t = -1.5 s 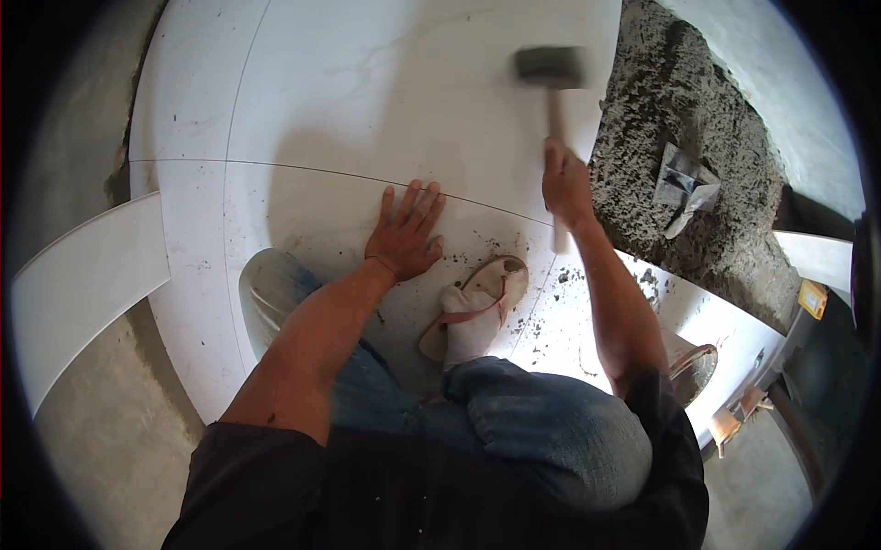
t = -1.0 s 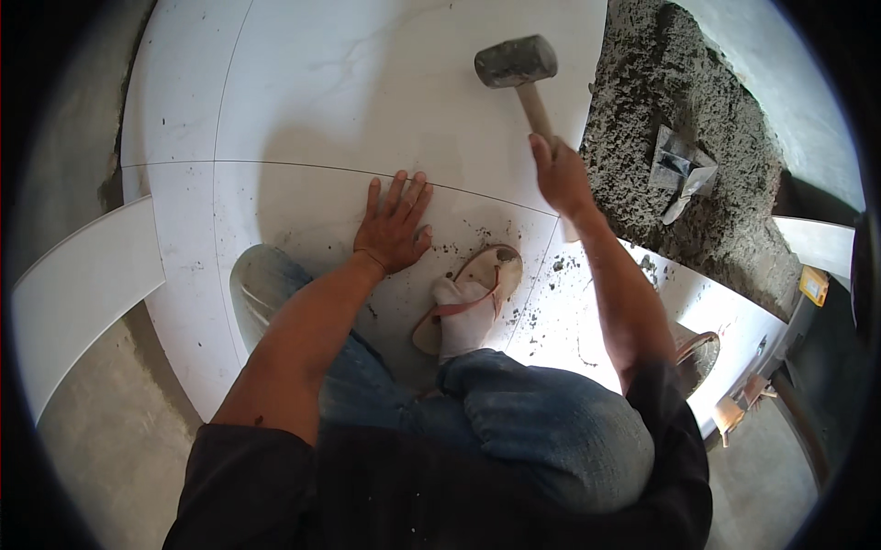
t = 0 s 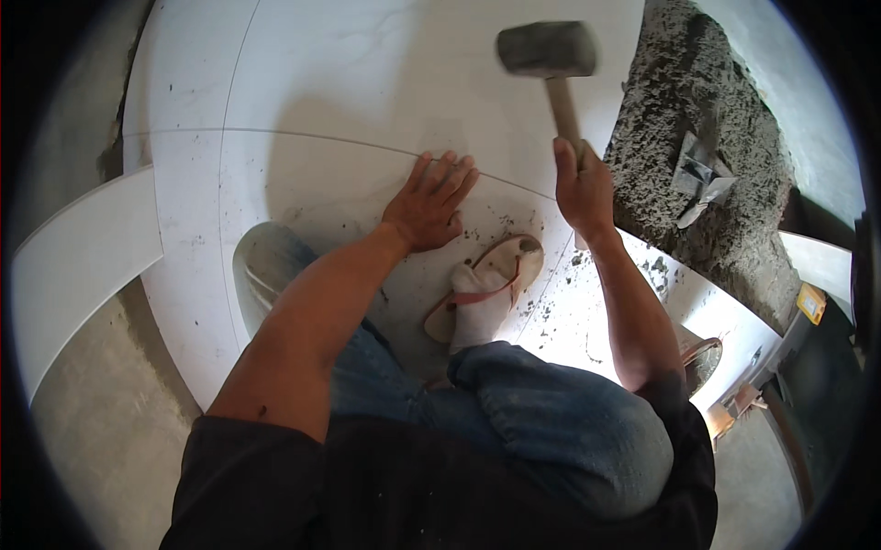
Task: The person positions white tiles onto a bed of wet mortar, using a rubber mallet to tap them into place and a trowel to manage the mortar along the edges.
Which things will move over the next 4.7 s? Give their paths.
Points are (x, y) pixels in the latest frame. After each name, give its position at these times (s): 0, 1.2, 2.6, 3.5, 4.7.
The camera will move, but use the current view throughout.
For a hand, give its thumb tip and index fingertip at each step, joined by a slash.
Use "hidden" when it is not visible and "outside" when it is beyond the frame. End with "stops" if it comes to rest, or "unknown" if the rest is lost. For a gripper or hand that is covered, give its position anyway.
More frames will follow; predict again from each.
rubber mallet with wooden handle: (556, 85) (566, 94) (451, 125) (514, 64) (549, 59)
left hand: (456, 215)/(474, 171) (455, 207)/(472, 166) (411, 190)/(420, 148) unknown
right hand: (548, 140)/(559, 155) (558, 149)/(573, 158) (489, 174)/(509, 181) (527, 128)/(525, 153) (563, 104)/(570, 129)

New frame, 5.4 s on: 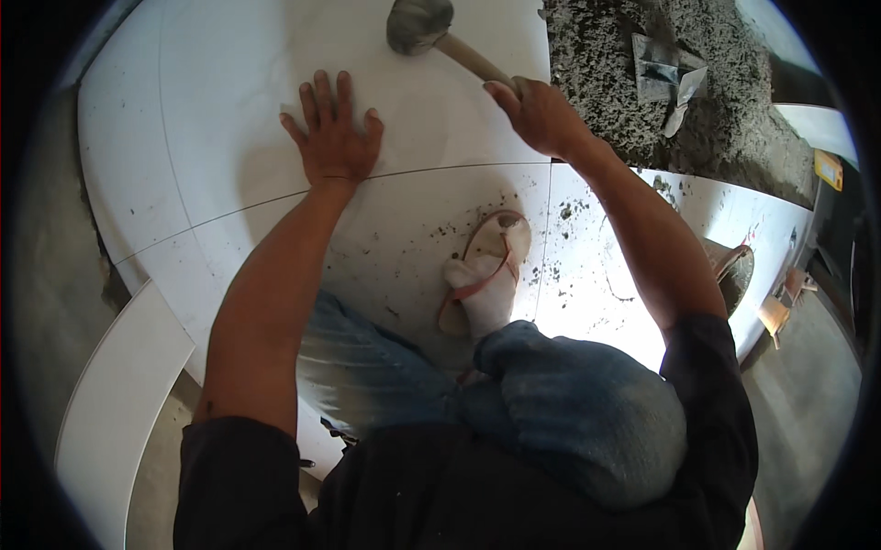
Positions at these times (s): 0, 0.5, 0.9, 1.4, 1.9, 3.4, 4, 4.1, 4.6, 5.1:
rubber mallet with wooden handle: (449, 45) (467, 46) (432, 32) (427, 37) (479, 32) (478, 33) (494, 14) (509, 35) (489, 33) (457, 54)
left hand: (373, 114)/(342, 74) (403, 204)/(358, 174) (328, 150)/(263, 166) unknown
right hand: (489, 83)/(514, 99) (498, 91)/(518, 104) (474, 67)/(485, 88) (463, 84)/(477, 102) (516, 65)/(520, 98) (511, 65)/(517, 96) (519, 80)/(526, 108) (512, 90)/(517, 109) (505, 89)/(512, 116) (496, 97)/(501, 119)

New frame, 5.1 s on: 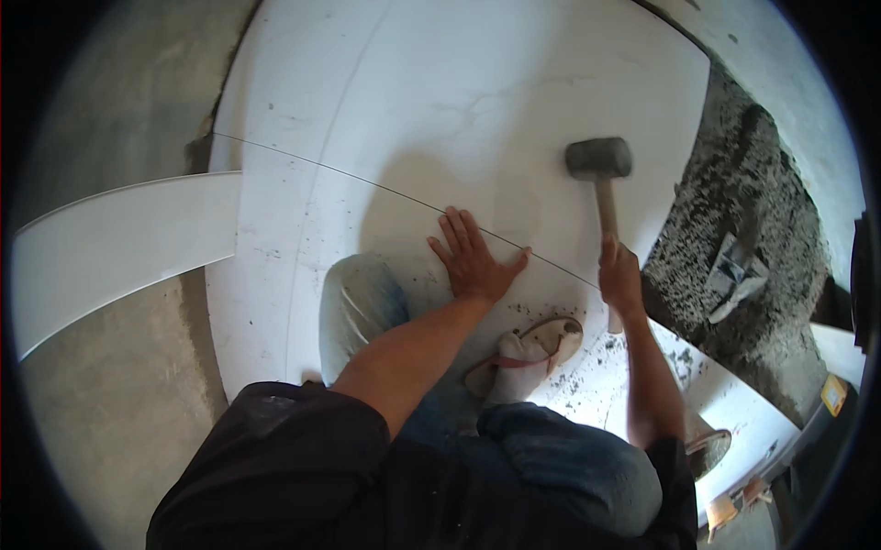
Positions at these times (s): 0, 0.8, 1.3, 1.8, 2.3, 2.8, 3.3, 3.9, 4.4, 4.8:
rubber mallet with wooden handle: (603, 184) (618, 169) (634, 189) (627, 212) (591, 228) (575, 234) (544, 222) (554, 221) (559, 211) (594, 205)
right hand: (613, 233)/(604, 249) (625, 224)/(612, 254) (609, 236)/(599, 264) (606, 254)/(601, 281) (598, 273)/(595, 290) (585, 280)/(583, 295) (568, 272)/(569, 286) (572, 262)/(575, 278) (574, 257)/(575, 271) (602, 255)/(594, 282)

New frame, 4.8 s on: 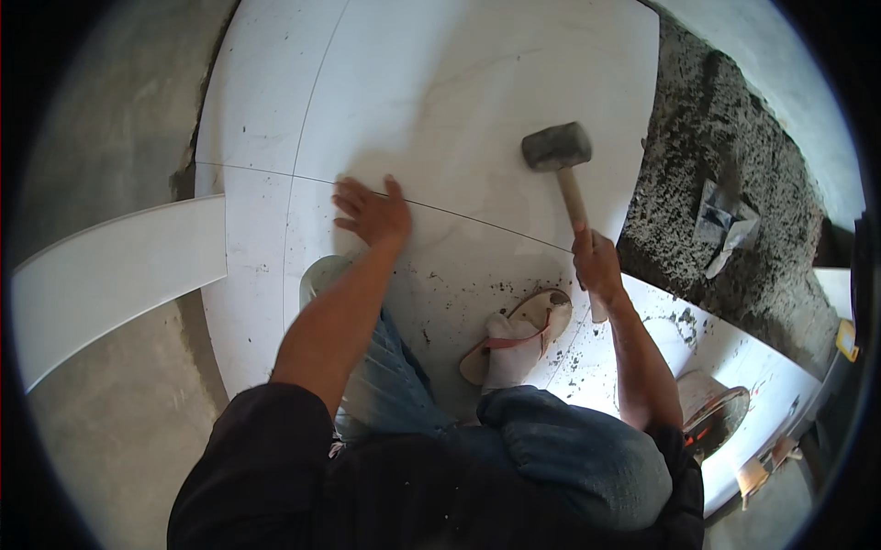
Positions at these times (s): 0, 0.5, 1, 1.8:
rubber mallet with wooden handle: (564, 175) (667, 173) (712, 213) (714, 126)
left hand: (407, 181)/(355, 182) (577, 283)/(545, 238) (600, 323)/(603, 277) (531, 218)/(533, 159)
right hand: (580, 223)/(578, 252) (661, 228)/(642, 258) (692, 272)/(666, 293) (690, 212)/(689, 228)

